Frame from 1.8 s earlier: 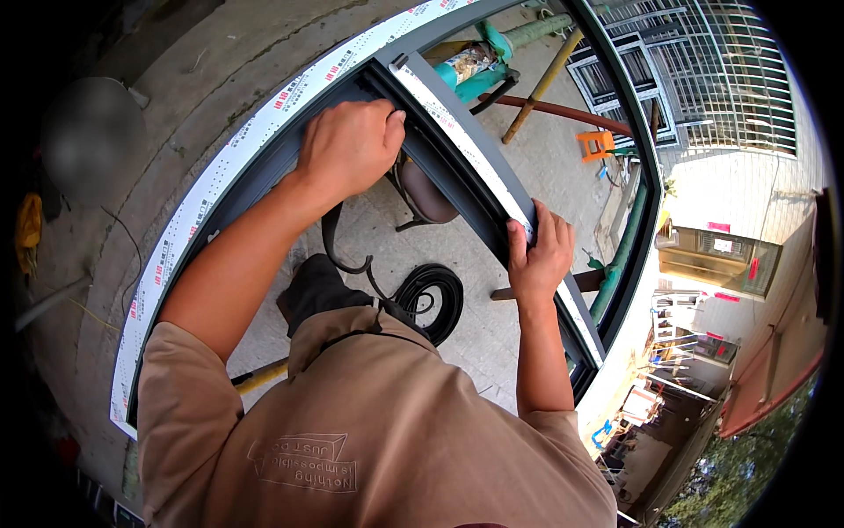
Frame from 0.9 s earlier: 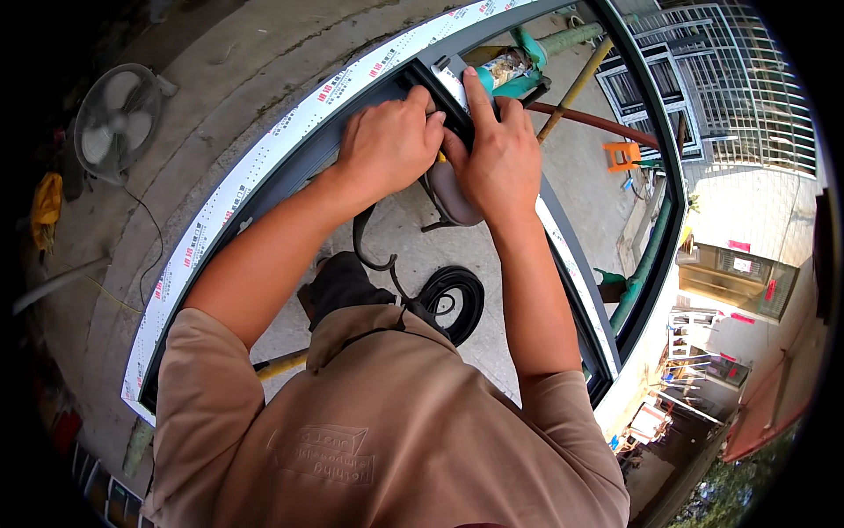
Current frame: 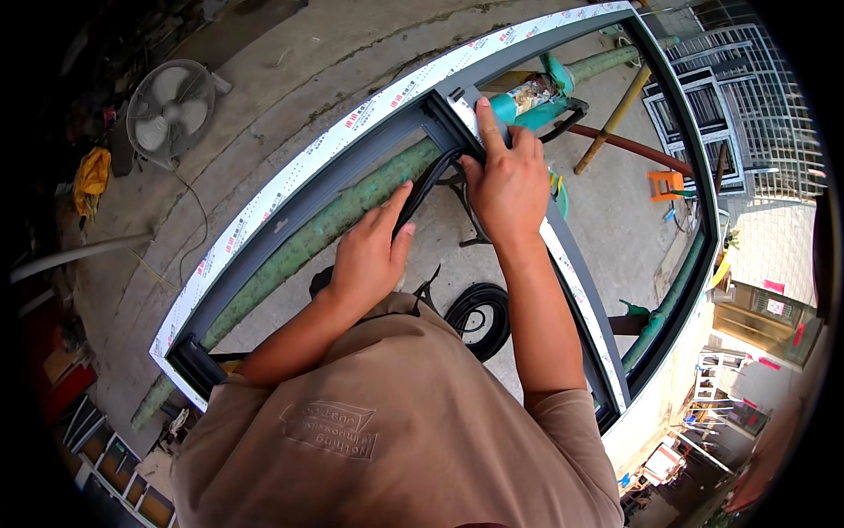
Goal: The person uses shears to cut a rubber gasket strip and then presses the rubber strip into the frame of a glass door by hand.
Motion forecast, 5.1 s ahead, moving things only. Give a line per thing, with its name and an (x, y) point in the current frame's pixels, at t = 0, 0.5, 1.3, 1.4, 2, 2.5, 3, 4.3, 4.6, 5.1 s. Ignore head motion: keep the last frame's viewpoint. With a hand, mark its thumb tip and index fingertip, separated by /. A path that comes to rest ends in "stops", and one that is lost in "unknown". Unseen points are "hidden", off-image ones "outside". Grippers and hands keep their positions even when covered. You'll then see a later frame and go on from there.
black rubber gasket strip: (425, 182) (417, 135) (430, 124) (430, 124) (367, 254) (367, 251) (363, 242) (348, 242) (339, 237) (348, 241)
left hand: (408, 226)/(406, 184) (408, 155)/(402, 133) (418, 146)/(413, 122) (419, 147)/(413, 123) (422, 143)/(415, 121) (414, 143)/(407, 117) (385, 147)/(377, 117) (328, 115)/(303, 86) (300, 115)/(281, 91) (339, 130)/(321, 96)
right hand: (466, 164)/(483, 105) (465, 159)/(485, 102) (463, 142)/(488, 90) (458, 138)/(485, 91) (451, 126)/(488, 92) (468, 159)/(495, 112) (444, 310)/(451, 300) (459, 317)/(466, 312) (472, 275)/(470, 276) (459, 323)/(457, 325)

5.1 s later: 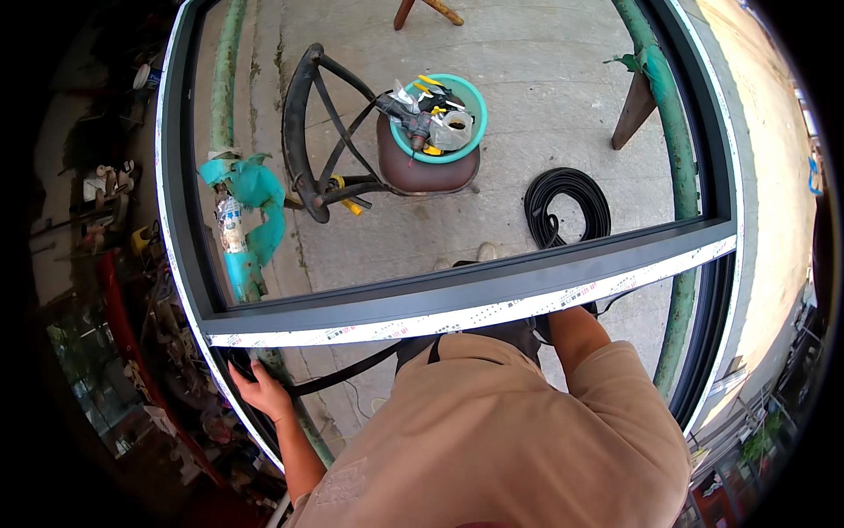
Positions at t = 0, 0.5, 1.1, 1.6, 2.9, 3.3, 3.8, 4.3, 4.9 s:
black rubber gasket strip: (340, 375) (340, 375) (354, 363) (337, 372) (336, 379) (334, 380) (333, 381) (337, 379) (350, 369)
left hand: (252, 361)/(232, 358) (250, 362)/(231, 359) (244, 351)/(222, 349) (237, 363)/(215, 357) (248, 371)/(221, 365) (254, 367)/(228, 360) (255, 368)/(229, 360) (257, 367)/(231, 359) (258, 354)/(235, 345)
right hand: (521, 273)/(527, 271) (494, 274)/(495, 259) (500, 298)/(508, 300) (473, 283)/(481, 285) (482, 286)/(491, 283) (485, 283)/(494, 280) (487, 282)/(495, 278) (488, 278)/(496, 273) (497, 295)/(504, 292)

